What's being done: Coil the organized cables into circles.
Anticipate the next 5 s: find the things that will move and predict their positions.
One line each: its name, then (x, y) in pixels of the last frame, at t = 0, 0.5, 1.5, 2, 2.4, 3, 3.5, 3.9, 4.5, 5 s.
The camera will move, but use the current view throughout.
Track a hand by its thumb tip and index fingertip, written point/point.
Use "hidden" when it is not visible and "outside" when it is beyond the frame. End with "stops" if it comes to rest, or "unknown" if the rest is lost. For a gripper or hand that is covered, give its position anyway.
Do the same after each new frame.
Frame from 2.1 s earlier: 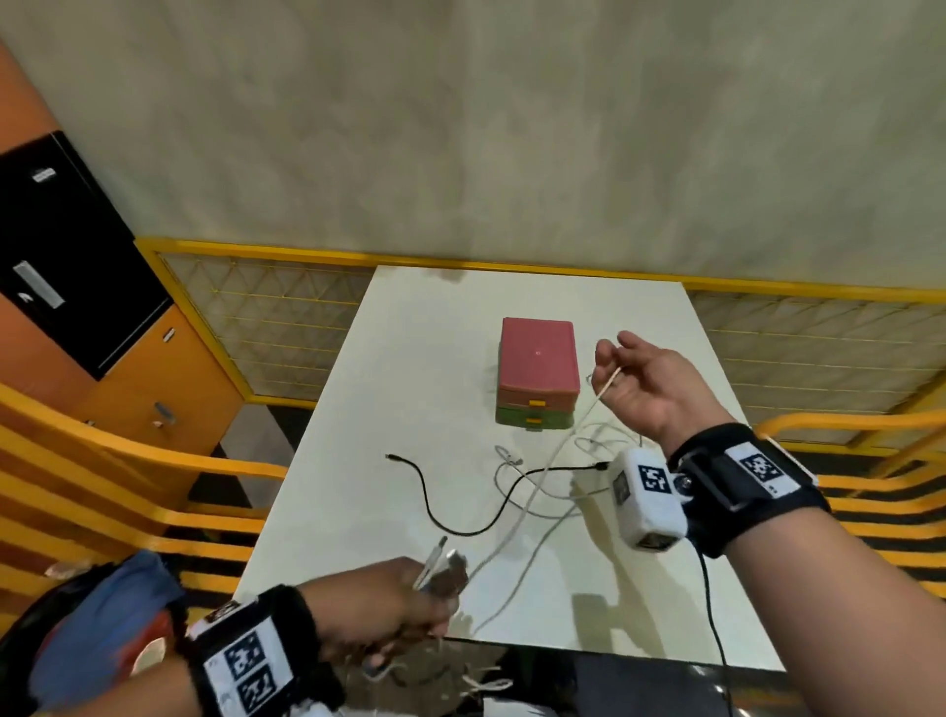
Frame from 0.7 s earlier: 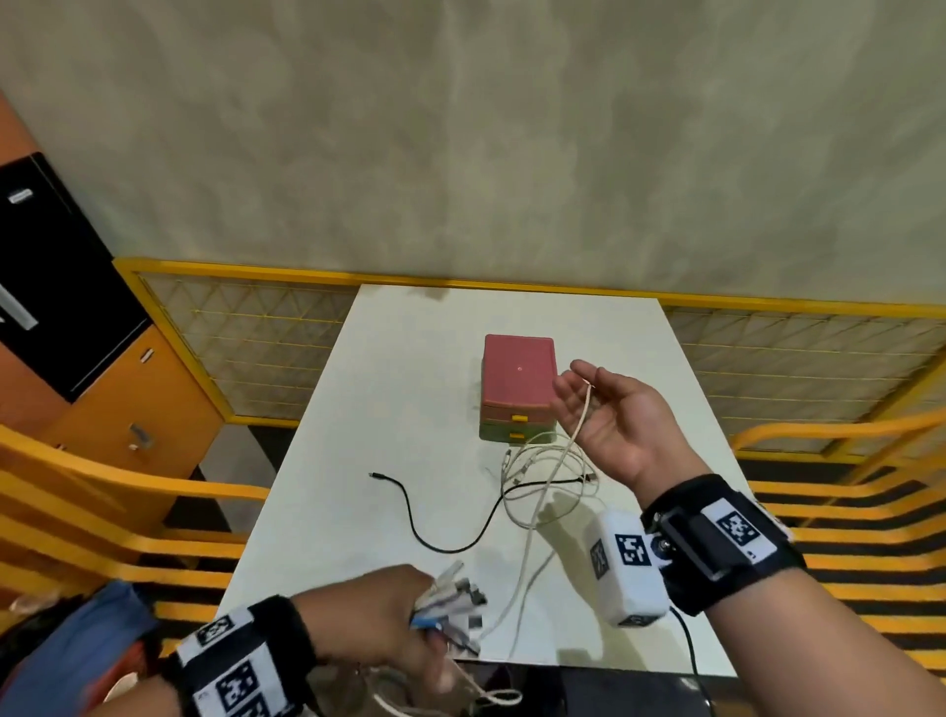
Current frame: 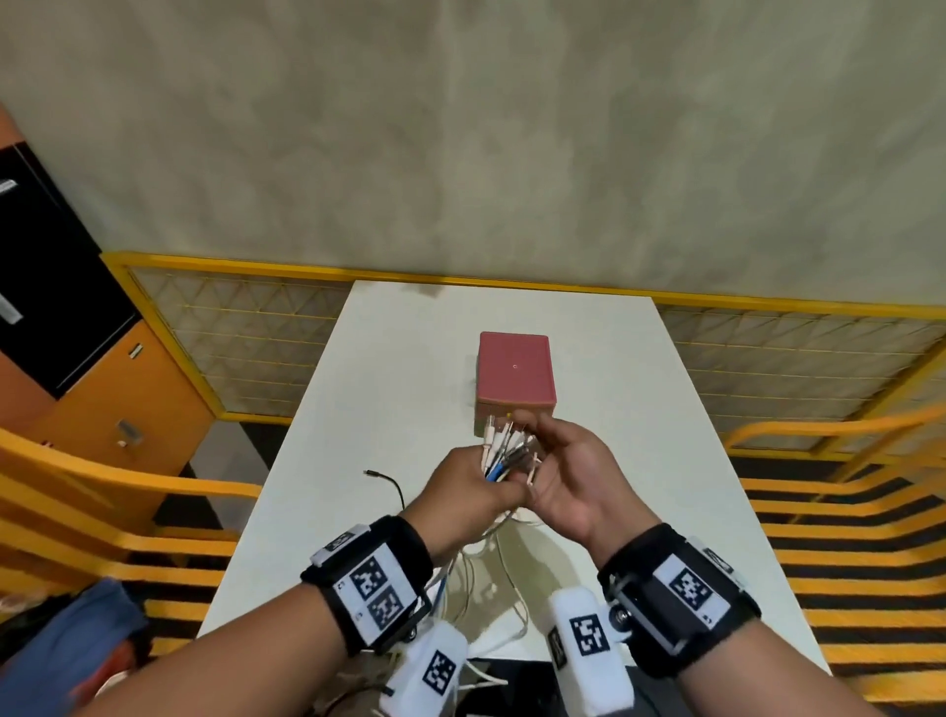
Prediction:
bundle of white and blue cables: (485, 488) (414, 566) (450, 530) (464, 509) (468, 500) (502, 503) (492, 514) (446, 528) (430, 490) (457, 543)
short black cable: (393, 485) (393, 485) (393, 485) (502, 489) (555, 444) (551, 494) (518, 466) (511, 508) (470, 644) (459, 638)
left hand: (527, 493)/(520, 488) (458, 572)/(433, 562) (496, 533)/(501, 576) (507, 480)/(523, 506) (488, 406)/(513, 421) (542, 427)/(558, 428) (519, 419)/(538, 433) (487, 467)/(487, 503) (479, 479)/(465, 496) (494, 566)/(488, 548)
right hand: (526, 419)/(510, 415) (522, 529)/(512, 496) (576, 464)/(559, 456) (565, 476)/(560, 474) (578, 426)/(567, 420) (539, 444)/(564, 438) (528, 443)/(508, 475) (528, 438)/(526, 443) (512, 454)/(496, 456) (565, 409)/(534, 416)

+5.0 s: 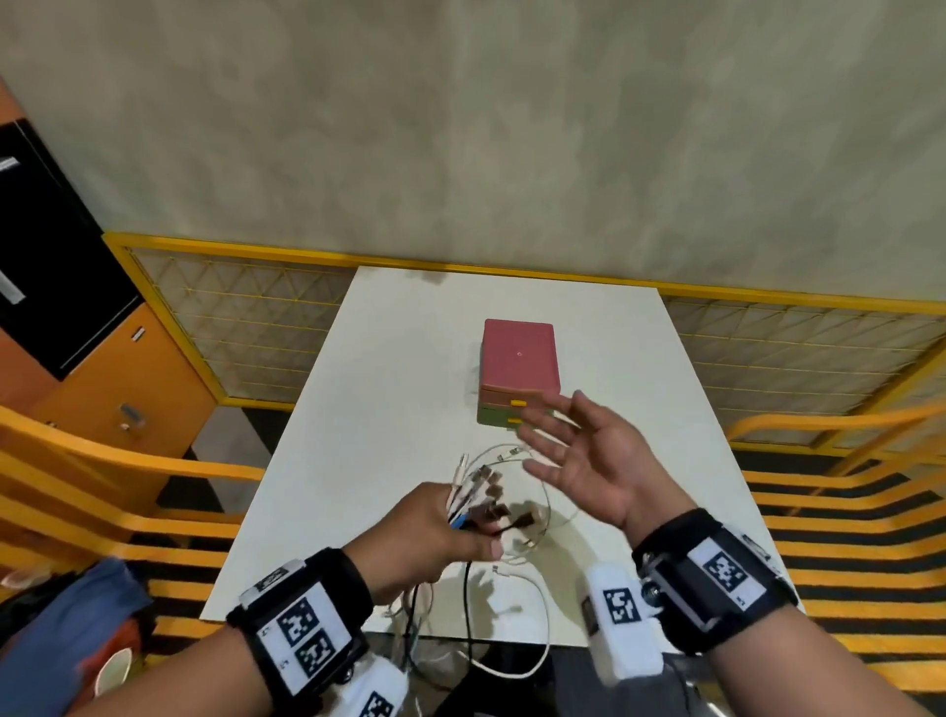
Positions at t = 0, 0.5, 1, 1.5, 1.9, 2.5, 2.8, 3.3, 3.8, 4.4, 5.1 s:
bundle of white and blue cables: (461, 525) (430, 570) (410, 529) (462, 486) (469, 480) (442, 526) (363, 617) (484, 450) (393, 654) (480, 483) (415, 490)
short black cable: (467, 614) (416, 687) (400, 607) (469, 511) (491, 515) (500, 592) hidden hidden hidden hidden hidden
loose white cable: (517, 495) (506, 498) (523, 484) (542, 463) (529, 466) (509, 473) (532, 483) (500, 526) (542, 512) (488, 556) hidden
left hand: (498, 548)/(493, 530) (449, 599)/(459, 596) (432, 524)/(444, 539) (477, 416)/(509, 428) (483, 405)/(509, 416) (471, 467)/(485, 497) (396, 613)/(388, 634) (520, 469)/(519, 462) (394, 683)/(385, 675) (509, 507)/(508, 495) (472, 466)/(463, 485)
right hand: (571, 394)/(539, 401) (541, 459)/(533, 462) (506, 535)/(498, 537) (491, 457)/(486, 465) (502, 451)/(502, 464) (523, 432)/(525, 442) (565, 417)/(564, 417) (504, 437)/(484, 433) (593, 402)/(592, 402) (504, 447)/(482, 449) (543, 635)/(534, 613)

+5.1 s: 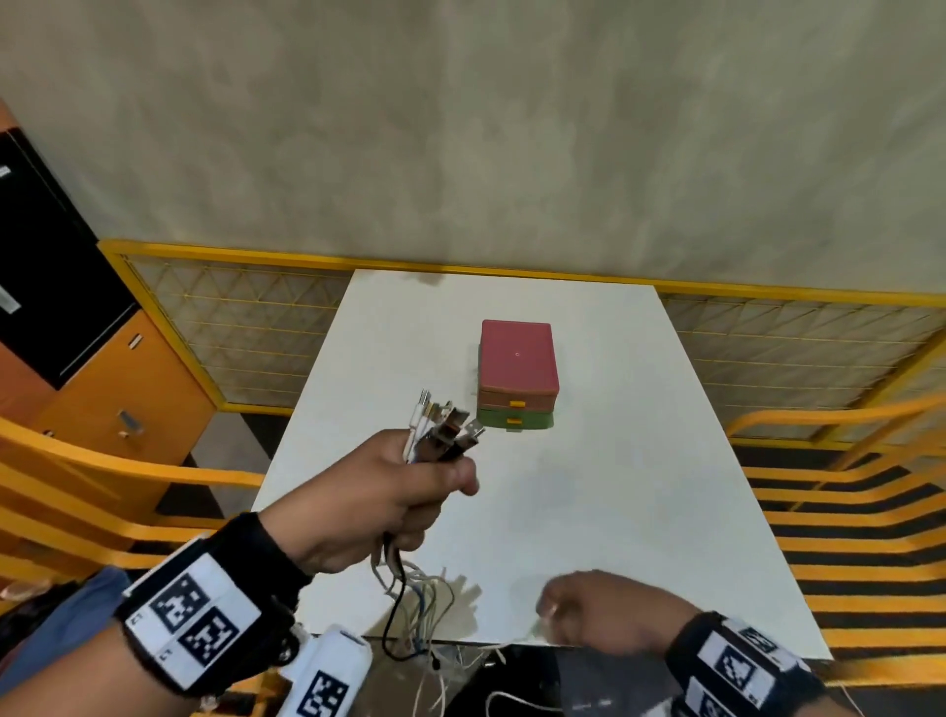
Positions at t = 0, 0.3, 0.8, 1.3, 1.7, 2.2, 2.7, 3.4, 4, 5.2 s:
bundle of white and blue cables: (414, 495) (489, 446) (468, 410) (423, 399) (474, 431) (440, 393) (431, 381) (482, 473) (467, 390) (462, 372)
left hand: (471, 469)/(462, 489) (536, 409)/(547, 435) (530, 395)/(557, 397) (471, 256)/(530, 378) (487, 445)/(513, 451) (450, 317)/(502, 324) (446, 302)/(468, 270) (479, 518)/(481, 526) (483, 333)/(494, 318) (480, 301)/(501, 321)
right hand: (546, 638)/(537, 615) (451, 507)/(447, 446) (465, 476)/(474, 505) (485, 509)/(472, 513) (485, 436)/(499, 450) (456, 418)/(441, 324) (457, 496)/(451, 485) (498, 457)/(499, 463) (454, 493)/(460, 445) (448, 458)/(471, 447)

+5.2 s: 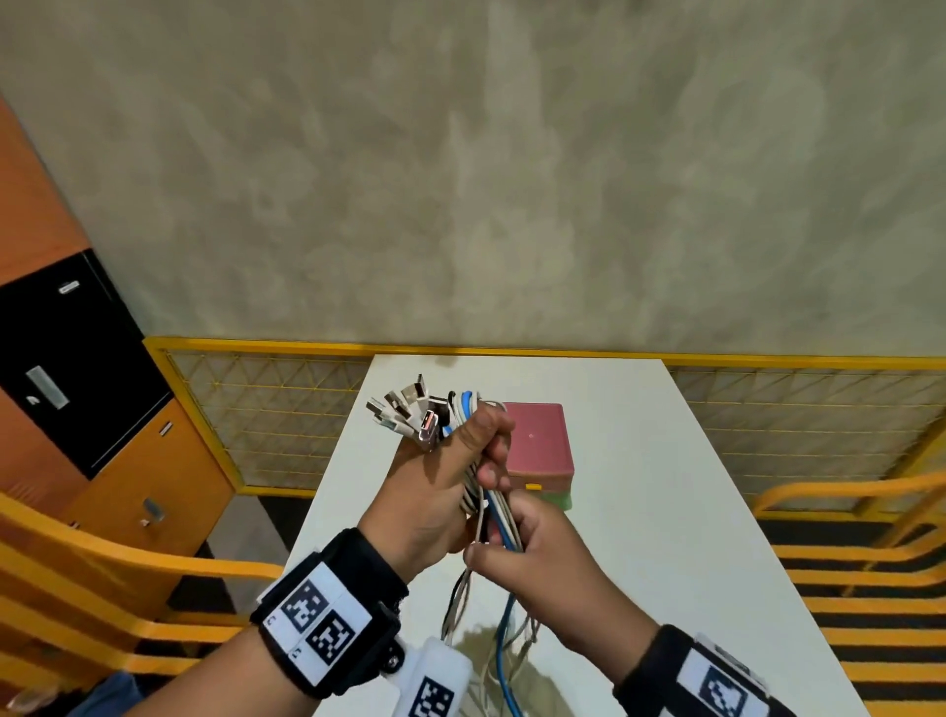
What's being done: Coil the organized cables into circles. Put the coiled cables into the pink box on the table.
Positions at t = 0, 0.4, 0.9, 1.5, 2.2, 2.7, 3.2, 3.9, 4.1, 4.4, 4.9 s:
bundle of white and blue cables: (476, 473) (459, 484) (465, 617) (457, 521) (456, 503) (476, 605) (468, 614) (486, 503) (505, 521) (522, 561) (512, 586)
left hand: (489, 410)/(509, 427) (464, 408)/(491, 445) (502, 654)/(499, 686) (472, 469)/(487, 468) (451, 428)/(465, 459) (529, 614)/(502, 629) (494, 594)/(478, 618) (509, 471)/(510, 495) (526, 484)/(520, 513) (541, 522)/(536, 549) (535, 590)/(547, 596)
right hand: (465, 558)/(487, 546) (468, 611)/(478, 605) (499, 606)/(507, 592) (461, 559)/(430, 484) (486, 595)/(476, 604) (521, 616)/(529, 620) (518, 590)/(477, 526) (526, 508)/(485, 551) (522, 516)/(504, 530) (525, 513)/(501, 536) (504, 550)/(501, 546)

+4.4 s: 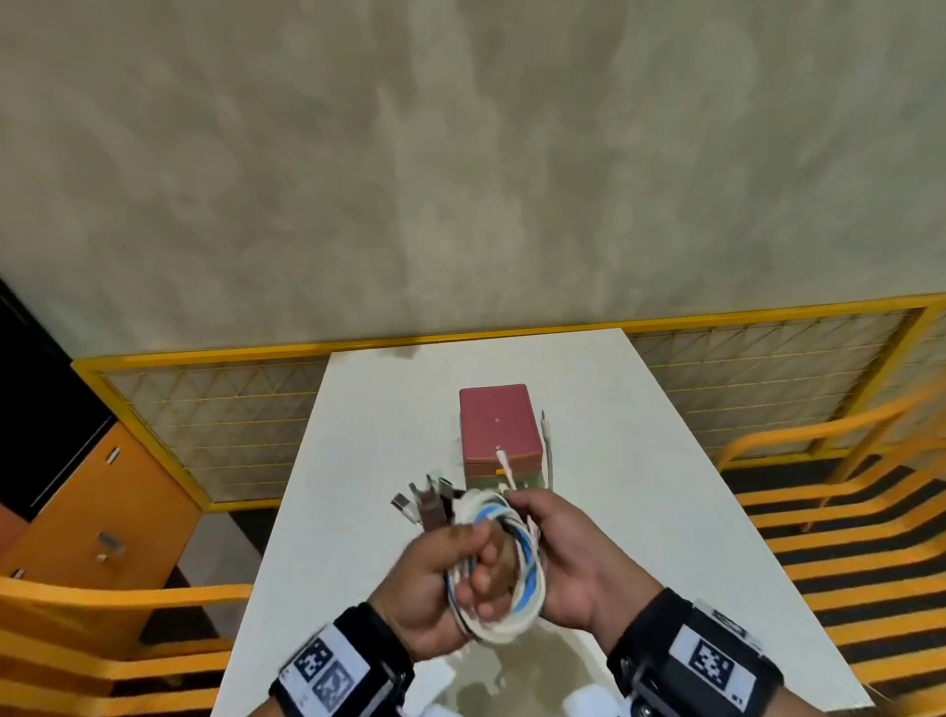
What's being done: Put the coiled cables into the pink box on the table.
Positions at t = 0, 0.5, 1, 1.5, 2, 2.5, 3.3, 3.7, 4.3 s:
bundle of white and blue cables: (488, 559) (479, 585) (494, 574) (498, 584) (492, 589) (493, 558) (488, 571) (481, 544) (485, 550)
left hand: (502, 517)/(499, 545) (502, 587)/(516, 591) (518, 563)/(518, 539) (507, 557)/(506, 568) (505, 560)/(502, 496) (507, 531)/(501, 523) (497, 537)/(509, 519) (485, 517)/(494, 493) (487, 526)/(490, 506)
right hand: (488, 506)/(465, 534) (467, 549)/(466, 544) (493, 526)/(486, 518) (511, 491)/(482, 518) (504, 485)/(465, 548) (515, 459)/(474, 511) (485, 507)/(462, 507) (481, 451)/(475, 438) (490, 469)/(505, 454)

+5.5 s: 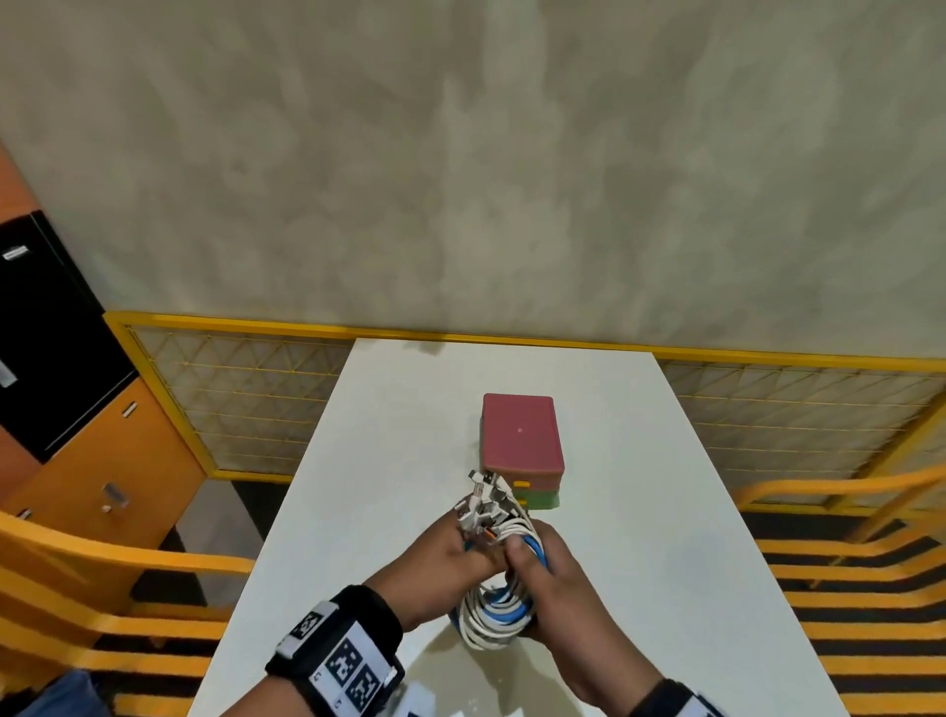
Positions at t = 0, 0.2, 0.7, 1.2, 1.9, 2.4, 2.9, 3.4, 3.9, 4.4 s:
bundle of white and blue cables: (497, 574) (503, 568) (461, 538) (398, 556) (480, 545) (532, 526) (526, 535) (524, 520) (523, 510) (531, 504)
pink box drawer: (523, 480) (523, 480) (523, 480) (524, 471) (535, 494) (550, 461) stops
left hand: (515, 538)/(529, 515) (527, 538)/(518, 498) (468, 515)/(460, 490) (413, 562)/(400, 513) (486, 526)/(480, 504) (555, 505)/(533, 467) (517, 509)/(524, 480) (511, 486)/(515, 488) (534, 525)/(522, 498) (528, 538)/(513, 509)
right hand: (508, 534)/(498, 516) (518, 529)/(502, 530) (535, 492)/(520, 510) (527, 489)/(524, 484) (537, 546)/(521, 576) (545, 499)/(533, 487) (544, 506)/(545, 523) (549, 490)/(550, 488) (547, 486)/(546, 489) (545, 519)/(545, 507)

